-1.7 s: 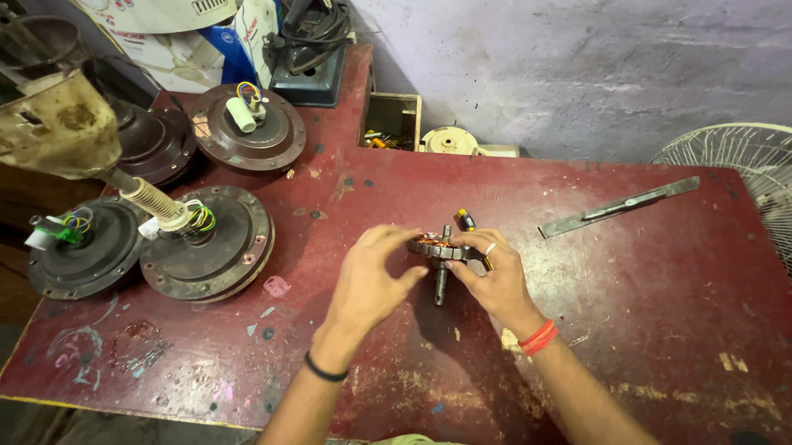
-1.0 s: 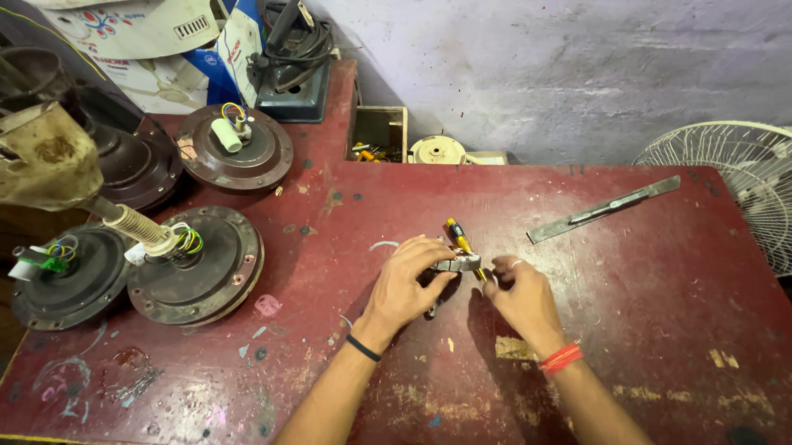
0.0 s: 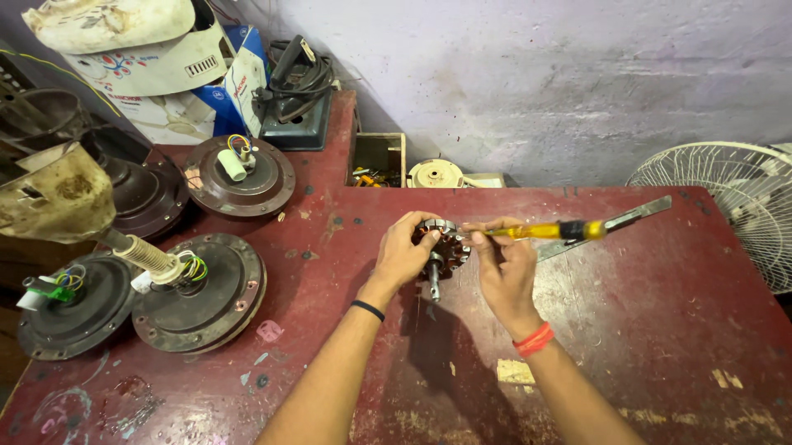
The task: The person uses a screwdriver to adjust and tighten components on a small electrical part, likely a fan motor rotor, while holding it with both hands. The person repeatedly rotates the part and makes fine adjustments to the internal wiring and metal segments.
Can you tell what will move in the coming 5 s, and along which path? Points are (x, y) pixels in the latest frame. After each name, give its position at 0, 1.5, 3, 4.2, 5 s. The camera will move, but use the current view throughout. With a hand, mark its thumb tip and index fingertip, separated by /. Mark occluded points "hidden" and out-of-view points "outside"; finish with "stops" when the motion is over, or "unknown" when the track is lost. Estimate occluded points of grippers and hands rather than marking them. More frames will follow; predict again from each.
yellow and black screwdriver: (520, 231) (515, 262) (463, 286) (479, 286) (478, 287)
right hand: (475, 234)/(470, 229) (470, 242)/(486, 244) (441, 244)/(448, 249) (449, 248)/(451, 249) (450, 248)/(452, 251)

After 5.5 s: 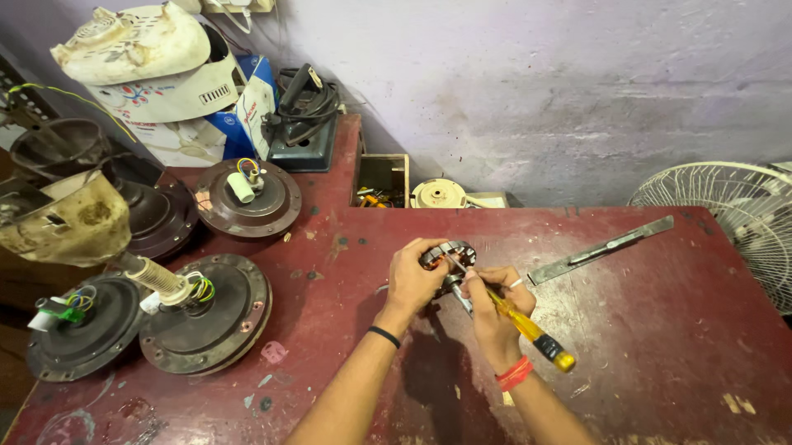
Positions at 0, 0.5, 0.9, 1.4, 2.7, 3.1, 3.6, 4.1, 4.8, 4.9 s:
copper-wound fan motor stator with shaft: (447, 263) (445, 263) (444, 262) (442, 261) (439, 261) (441, 262) (443, 259) (440, 258) (437, 283) (439, 288)
yellow and black screwdriver: (510, 311) (531, 294) (519, 294) (525, 288) (529, 269) (517, 289) (484, 297) (496, 296) (527, 296) (512, 304)
left hand: (450, 259)/(445, 244) (453, 258)/(444, 238) (449, 257)/(441, 240) (448, 256)/(440, 241) (445, 253)/(443, 240) (445, 259)/(445, 242) (443, 254)/(443, 239) (443, 256)/(442, 241) (436, 294)/(436, 267) (438, 300)/(438, 274)
right hand: (474, 274)/(480, 279) (485, 262)/(491, 269) (476, 263)/(482, 273) (479, 259)/(485, 266) (477, 252)/(488, 259) (469, 262)/(476, 269) (453, 262)/(458, 265) (456, 261)/(459, 266) (515, 299)/(521, 298) (505, 308)/(516, 301)

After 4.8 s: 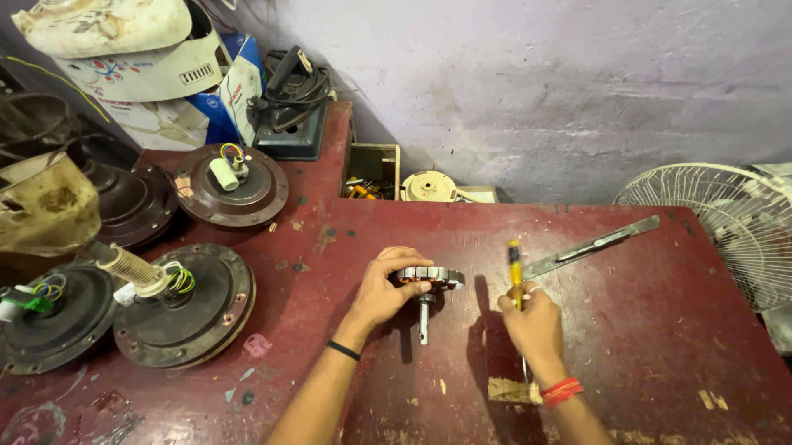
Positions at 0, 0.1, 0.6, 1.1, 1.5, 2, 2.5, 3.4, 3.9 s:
copper-wound fan motor stator with shaft: (428, 279) (430, 285) (428, 304) (415, 304) (412, 309) (415, 310) (419, 304) (427, 301) (431, 300)
yellow and black screwdriver: (519, 297) (503, 304) (485, 328) (474, 338) stops
left hand: (427, 291)/(428, 264) (429, 297)/(430, 270) (426, 321)/(423, 285) (406, 332)/(381, 305) (418, 389)/(425, 385) (404, 320)/(406, 318) (406, 311)/(403, 304) (425, 314)/(417, 318) (425, 312)/(435, 329)
right hand: (506, 298)/(512, 296) (496, 306)/(507, 299) (478, 324)/(490, 309) (424, 335)/(418, 312) (417, 349)/(413, 333) (425, 343)/(425, 319) (434, 332)/(427, 302) (443, 323)/(432, 293) (447, 321)/(438, 289)

